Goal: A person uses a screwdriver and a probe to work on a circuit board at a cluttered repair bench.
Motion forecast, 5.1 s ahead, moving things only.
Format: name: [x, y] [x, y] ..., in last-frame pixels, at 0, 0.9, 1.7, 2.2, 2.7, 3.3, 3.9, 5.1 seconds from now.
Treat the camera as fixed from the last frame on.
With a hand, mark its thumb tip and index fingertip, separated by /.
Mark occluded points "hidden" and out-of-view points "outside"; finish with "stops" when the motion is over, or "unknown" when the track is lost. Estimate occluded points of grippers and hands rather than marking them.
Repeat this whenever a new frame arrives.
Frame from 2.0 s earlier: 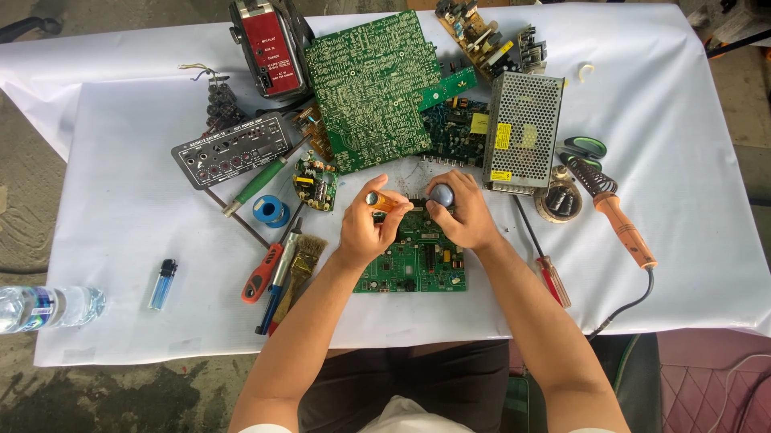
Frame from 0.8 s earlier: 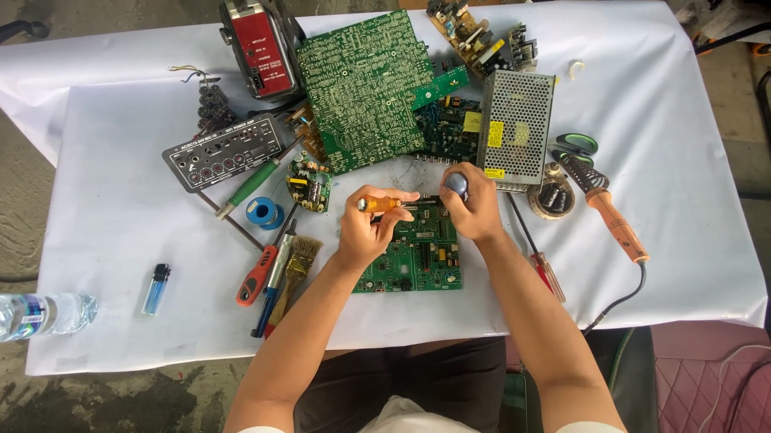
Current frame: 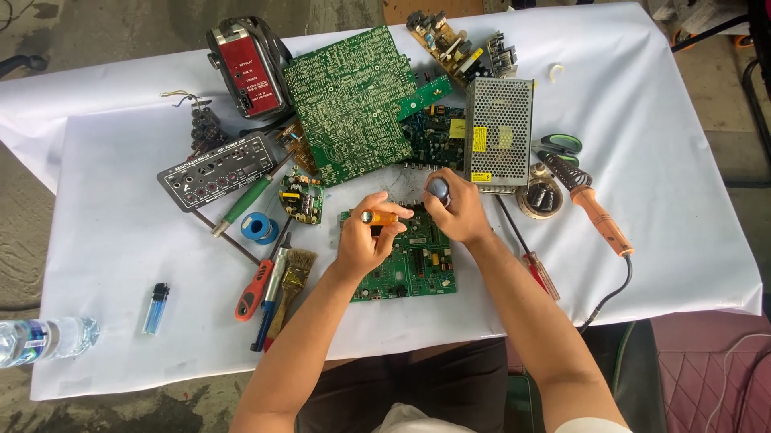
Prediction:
orange-handled screwdriver: [385, 218] [390, 223] [388, 226] [390, 226] [391, 226] [387, 228] [383, 226] [363, 226]
stubby gray-blue-handled screwdriver: [436, 190] [438, 190] [436, 192] [433, 194] [431, 196] [430, 197] [425, 205] [410, 222]
left hand: [403, 221]/[384, 192] [404, 226]/[388, 196] [406, 232]/[390, 199] [406, 232]/[391, 199] [406, 232]/[391, 199] [402, 234]/[385, 202] [400, 231]/[382, 200] [377, 234]/[365, 199]
right hand: [426, 193]/[426, 188] [424, 195]/[425, 189] [423, 199]/[426, 196] [422, 200]/[423, 198] [421, 201]/[422, 199] [417, 205]/[419, 201] [413, 214]/[414, 208] [398, 230]/[398, 221]

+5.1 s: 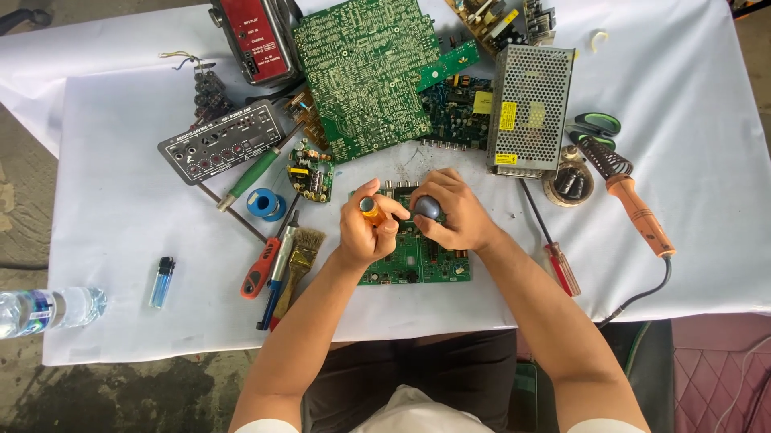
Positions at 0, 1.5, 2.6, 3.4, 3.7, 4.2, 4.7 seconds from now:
orange-handled screwdriver: [375, 213] [402, 205] [391, 201] [372, 203] [372, 262] [364, 328] [362, 320]
stubby gray-blue-handled screwdriver: [425, 209] [430, 219] [430, 229] [465, 228] [481, 270] [429, 290] [430, 280]
left hand: [390, 222]/[378, 183] [418, 207]/[407, 172] [407, 206]/[402, 175] [386, 207]/[380, 178] [393, 258]/[367, 230] [388, 325]/[370, 331] [381, 320]/[371, 325]
right hand: [413, 218]/[413, 207] [415, 235]/[419, 227] [418, 241]/[416, 237] [449, 234]/[448, 223] [466, 273]/[475, 260] [417, 294]/[422, 275] [418, 285]/[424, 265]

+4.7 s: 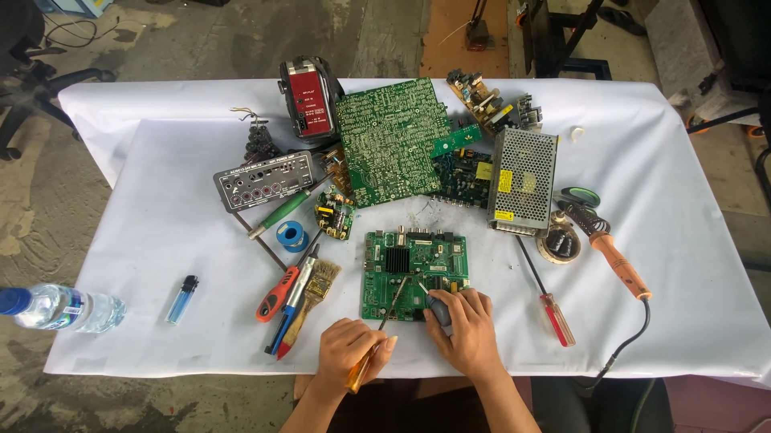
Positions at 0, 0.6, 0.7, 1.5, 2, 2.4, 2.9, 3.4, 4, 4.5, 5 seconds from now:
stubby gray-blue-handled screwdriver: [437, 308] [430, 305] [433, 304] [430, 304] [431, 304] [432, 304] [434, 303] [445, 291] [438, 300] stops
right hand: [426, 313]/[432, 294] [421, 309]/[427, 291] [421, 308]/[428, 290] [419, 307]/[426, 289] [421, 307]/[428, 289] [422, 306]/[429, 288] [424, 304]/[431, 286] [432, 294]/[439, 278] [427, 301]/[434, 286] stops

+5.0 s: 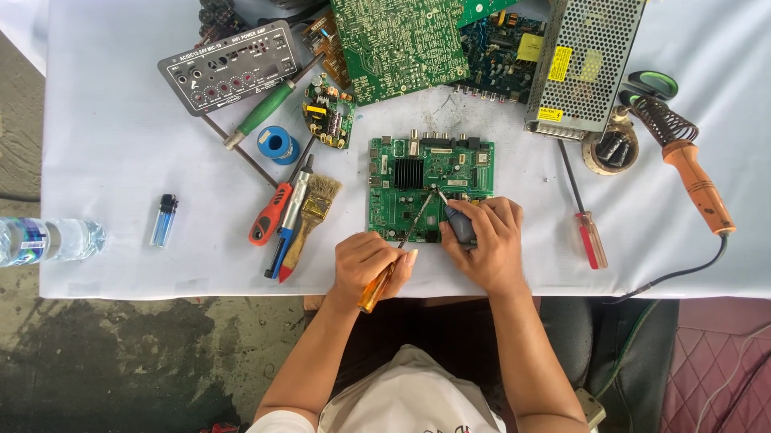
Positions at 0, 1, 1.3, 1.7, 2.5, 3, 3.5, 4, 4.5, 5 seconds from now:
right hand: [443, 221]/[451, 202] [443, 218]/[451, 201] [443, 218]/[450, 202] [442, 220]/[450, 201] [461, 224]/[460, 213] [457, 220]/[458, 208] [453, 221]/[454, 207] [440, 221]/[449, 204] [441, 217]/[452, 200] [447, 214]/[459, 197]

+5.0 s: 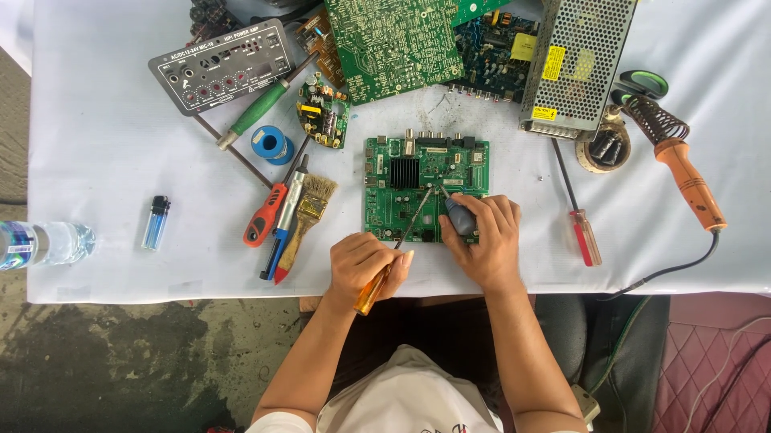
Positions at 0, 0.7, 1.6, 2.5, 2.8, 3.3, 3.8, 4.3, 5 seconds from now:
orange-handled screwdriver: [392, 256] [394, 242] [394, 242] [395, 239] [395, 239] [402, 232] [399, 223] [401, 225] [404, 230]
stubby gray-blue-handled screwdriver: [458, 214] [472, 208] [472, 209] [476, 207] [476, 205] [490, 192] [486, 190] stops
left hand: [405, 254]/[399, 262] [410, 239]/[402, 249] [410, 238]/[403, 247] [410, 235]/[404, 244] [408, 233]/[403, 244] [418, 235]/[411, 230] [419, 240]/[412, 218] [414, 243]/[408, 228] [419, 239]/[421, 234]
right hand: [444, 214]/[456, 197] [457, 204]/[469, 193] [455, 203]/[467, 191] [459, 201]/[471, 189] [462, 200]/[472, 189] [479, 195]/[493, 183] [479, 195]/[493, 180] [477, 197]/[491, 186] [474, 197]/[486, 183]

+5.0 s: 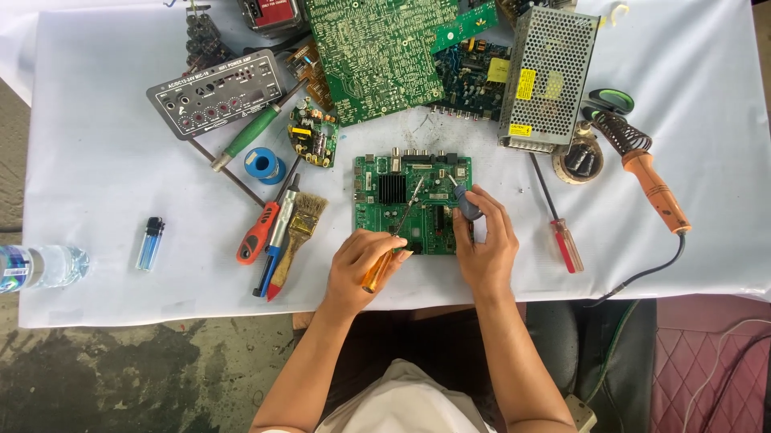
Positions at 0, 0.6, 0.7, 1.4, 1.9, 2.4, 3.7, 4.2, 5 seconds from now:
orange-handled screwdriver: [392, 241] [393, 236] [392, 235] [397, 219] [387, 222] [390, 225] [391, 223] [392, 224] [384, 221]
stubby gray-blue-handled screwdriver: [466, 201] [466, 200] [465, 200] [471, 209] [475, 166] [486, 178] [486, 178] [486, 180] [461, 184]
left hand: [406, 249]/[407, 244] [407, 242]/[408, 236] [406, 243]/[407, 236] [416, 221]/[415, 215] [405, 225]/[406, 223] [404, 228]/[405, 227] [402, 225]/[404, 225] [403, 226]/[404, 226] [397, 220]/[396, 221]
right hand: [457, 208]/[467, 195] [459, 209]/[466, 196] [459, 209]/[466, 196] [462, 212]/[469, 197] [468, 173]/[481, 155] [479, 174]/[486, 165] [481, 173]/[475, 166] [482, 176]/[475, 172] [454, 184]/[450, 173]

